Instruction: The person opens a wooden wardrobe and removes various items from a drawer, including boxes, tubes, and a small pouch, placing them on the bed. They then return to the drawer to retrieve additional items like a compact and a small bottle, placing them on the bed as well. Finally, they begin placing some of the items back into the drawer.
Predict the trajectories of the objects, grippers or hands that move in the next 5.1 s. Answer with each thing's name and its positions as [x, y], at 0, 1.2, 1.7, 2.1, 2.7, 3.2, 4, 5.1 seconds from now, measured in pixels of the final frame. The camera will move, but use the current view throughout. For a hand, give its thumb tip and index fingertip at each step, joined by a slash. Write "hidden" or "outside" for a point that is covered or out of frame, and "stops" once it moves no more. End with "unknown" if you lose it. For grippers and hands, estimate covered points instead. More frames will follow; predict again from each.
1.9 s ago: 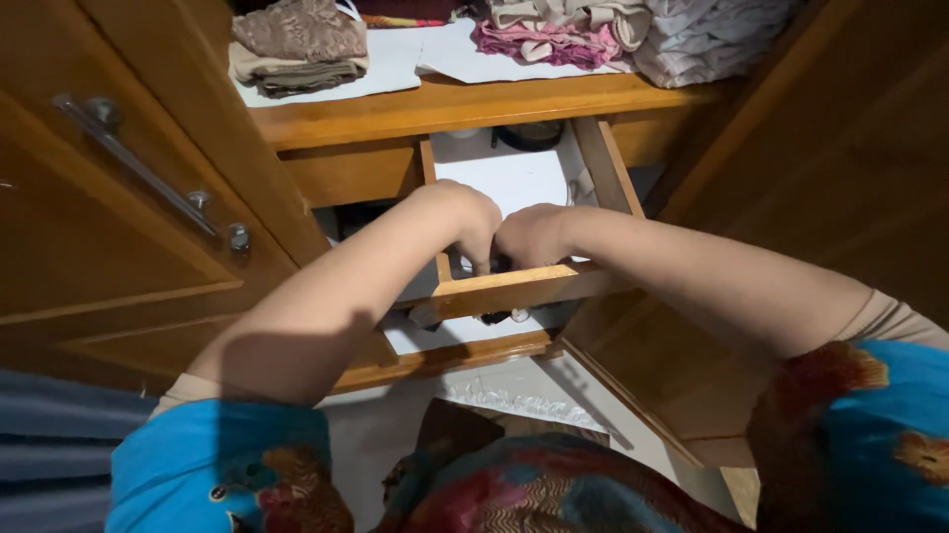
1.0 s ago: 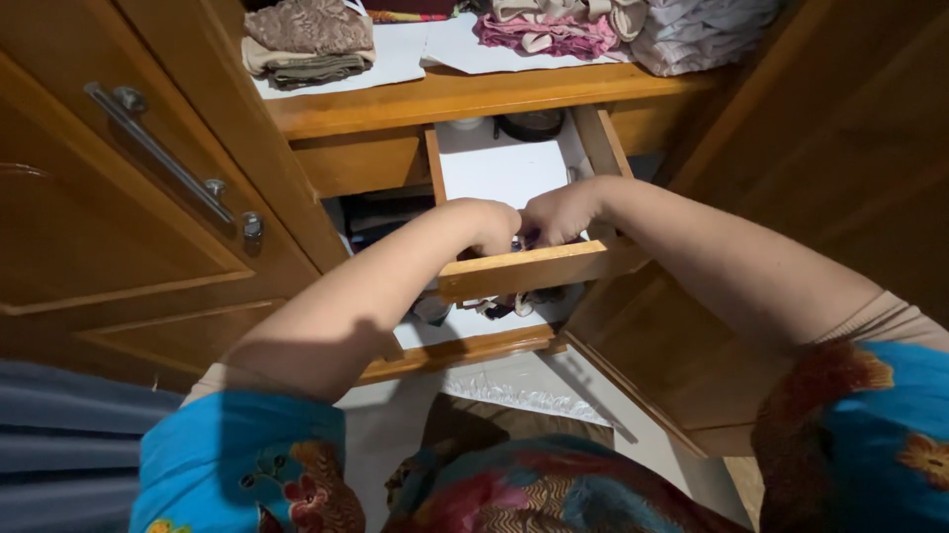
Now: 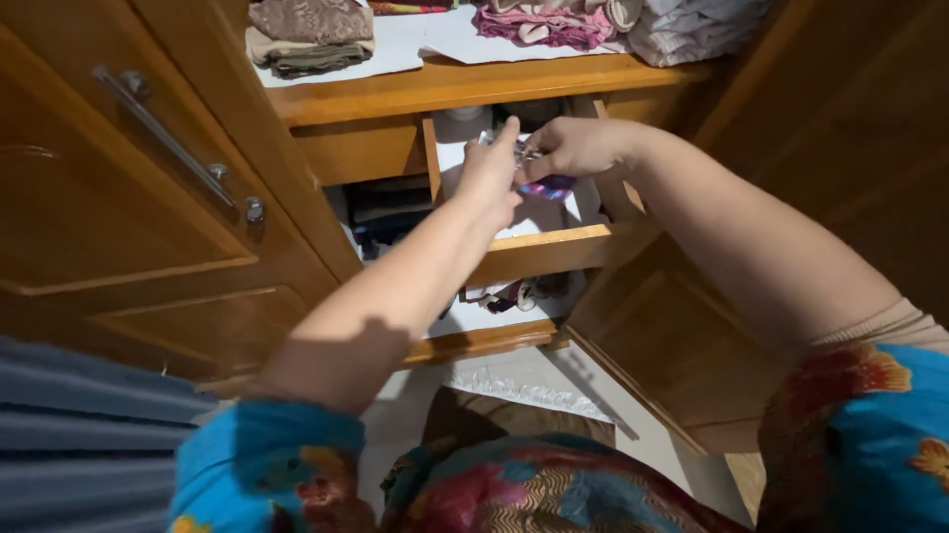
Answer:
purple pouch with keychain bunch: [540, 179] [519, 136] [499, 139] [495, 165] [495, 154] [499, 156] [520, 183] [852, 409]
round black compact: [531, 111] [531, 111] [531, 111] [537, 122] [539, 141] [573, 135] [633, 123] outside
left hand: [512, 125]/[488, 140] [484, 142]/[482, 126] [470, 114]/[484, 117] [474, 132]/[485, 128] [472, 121]/[486, 113] [480, 121]/[493, 107] [505, 143]/[519, 135] [822, 352]/[828, 364]
right hand: [522, 181]/[533, 178] [532, 110]/[522, 81] [552, 134]/[548, 129] [527, 138]/[537, 97] [546, 170]/[537, 133] [606, 168]/[586, 161] [593, 177]/[591, 177] [945, 409]/outside

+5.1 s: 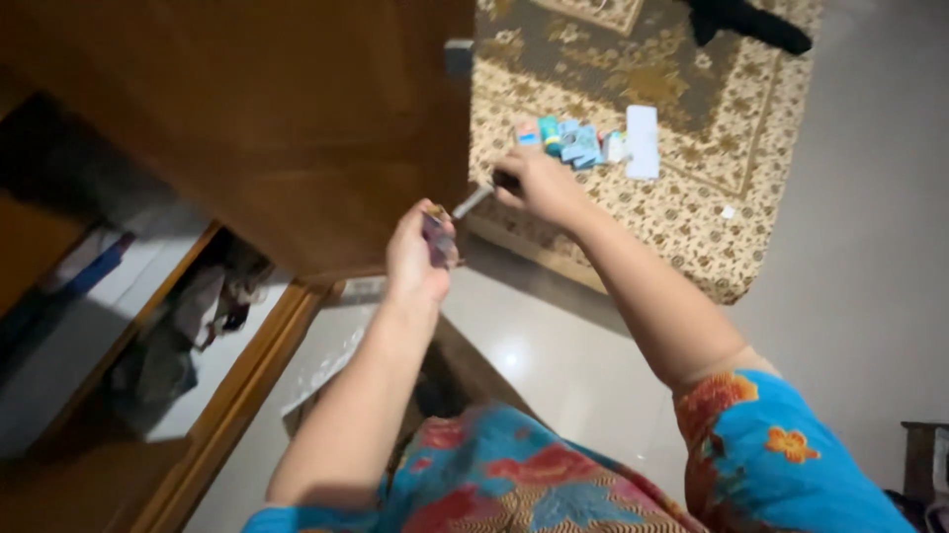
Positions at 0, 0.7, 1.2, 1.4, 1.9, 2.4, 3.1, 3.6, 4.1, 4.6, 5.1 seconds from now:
purple pouch with keychain bunch: [439, 237] [577, 175] [571, 162] [570, 145] [574, 143] [577, 104] stops
round black compact: [507, 181] [647, 141] [603, 142] [590, 144] [590, 168] [593, 131] stops
left hand: [422, 203]/[431, 210] [564, 155]/[568, 156] [559, 149]/[554, 150] [563, 146]/[555, 145] [564, 148]/[560, 145] [536, 181]/[533, 171] [137, 259]/[137, 238] outside outside outside outside
right hand: [499, 194]/[498, 171] [637, 151]/[643, 145] [600, 147]/[604, 141] [587, 146]/[593, 142] [598, 152]/[593, 151] [540, 162]/[531, 162] [156, 204]/[139, 206] outside outside outside outside

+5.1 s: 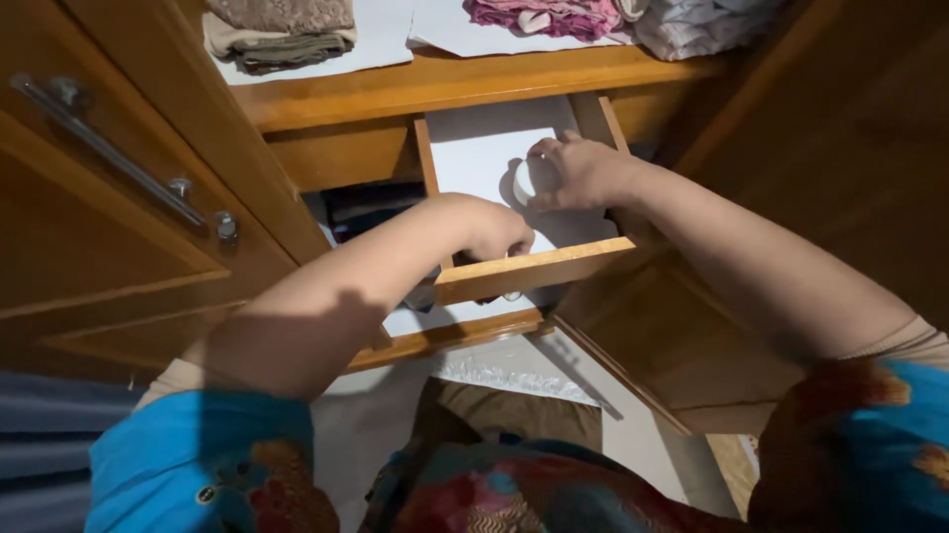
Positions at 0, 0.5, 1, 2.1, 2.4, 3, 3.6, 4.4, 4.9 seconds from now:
small round white jar: [532, 181] [537, 183] [540, 172] [724, 175] outside outside outside outside outside
small metallic trinket: hidden hidden hidden [582, 154] [926, 327] outside outside outside hidden
left hand: [497, 288]/[511, 262] [492, 261]/[500, 252] [493, 240]/[508, 243] [583, 178]/[596, 139] [919, 352]/[940, 309] outside outside outside outside
right hand: [534, 213]/[534, 151] [538, 212]/[539, 153] [535, 201]/[546, 141] [654, 192]/[700, 102] [903, 324]/outside outside outside outside outside

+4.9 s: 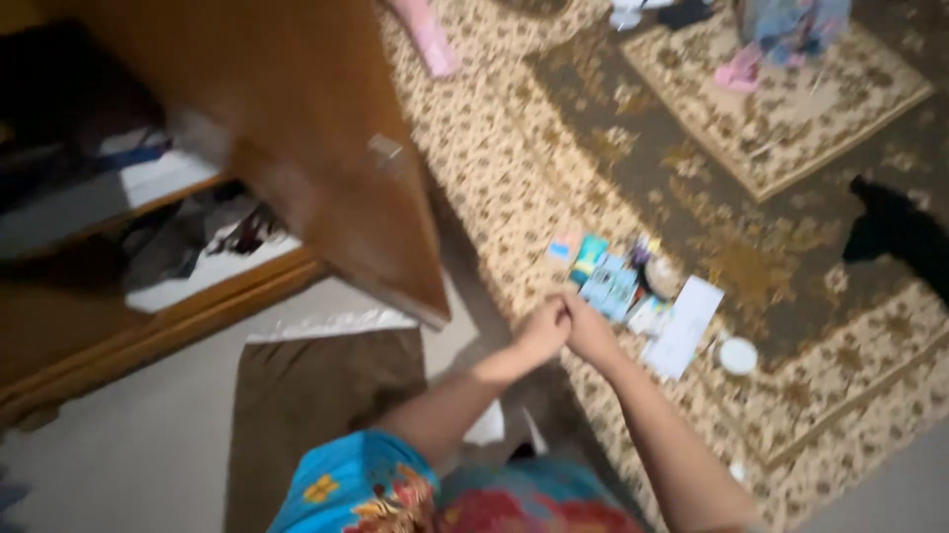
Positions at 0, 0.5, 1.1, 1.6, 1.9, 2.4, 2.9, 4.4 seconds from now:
left hand: [567, 315]/[570, 310] [381, 248]/[379, 236] [27, 202]/[10, 172] outside outside outside outside [157, 173]/[173, 126]
right hand: [556, 316]/[551, 298] [390, 257]/[386, 227] [30, 154]/[15, 131] outside outside outside [26, 149]/[22, 143] [171, 178]/[178, 169]

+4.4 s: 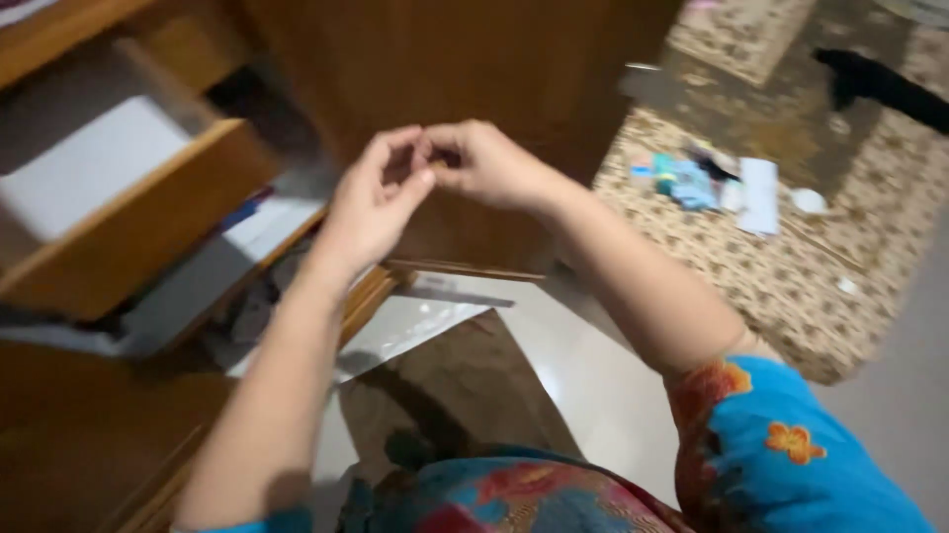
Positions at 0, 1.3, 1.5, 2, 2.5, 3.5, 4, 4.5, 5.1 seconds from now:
tiny yellow packet: hidden [716, 149] [693, 157] hidden hidden hidden hidden hidden hidden
left hand: [429, 172]/[419, 132] [695, 134]/[688, 134] [689, 137]/[680, 140] [664, 141]/[657, 143] [572, 184]/[565, 182] [287, 442]/[275, 438] outside outside outside
right hand: [425, 178]/[426, 169] [721, 144]/[718, 142] [701, 152]/[697, 151] [673, 131]/[669, 131] [587, 190]/[575, 183] [300, 424]/[289, 435] [81, 519]/outside outside outside

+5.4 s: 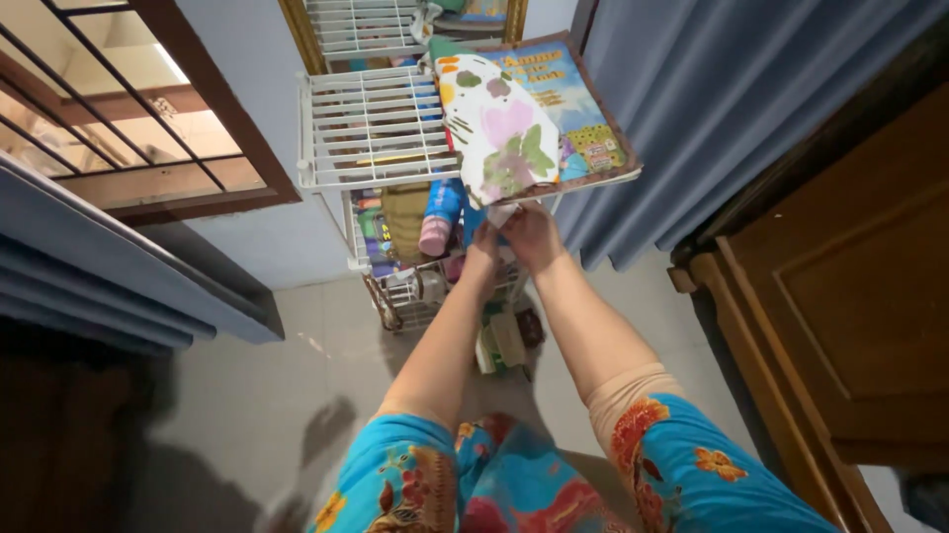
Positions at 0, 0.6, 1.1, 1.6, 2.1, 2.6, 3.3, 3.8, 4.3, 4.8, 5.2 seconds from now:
white tissue: [501, 216] [509, 207] [525, 265] [643, 348] [760, 400] outside outside outside hidden hidden hidden
left hand: [493, 226]/[490, 221] [470, 200]/[472, 199] [510, 270]/[504, 262] [620, 340]/[624, 332] [731, 360]/[752, 366] outside outside outside outside [889, 402]/[901, 384] [919, 378]/[898, 382]
right hand: [524, 196]/[511, 187] [530, 203]/[514, 198] [569, 279]/[559, 278] [683, 350]/[679, 333] [817, 461]/[849, 400] outside outside outside outside outside outside

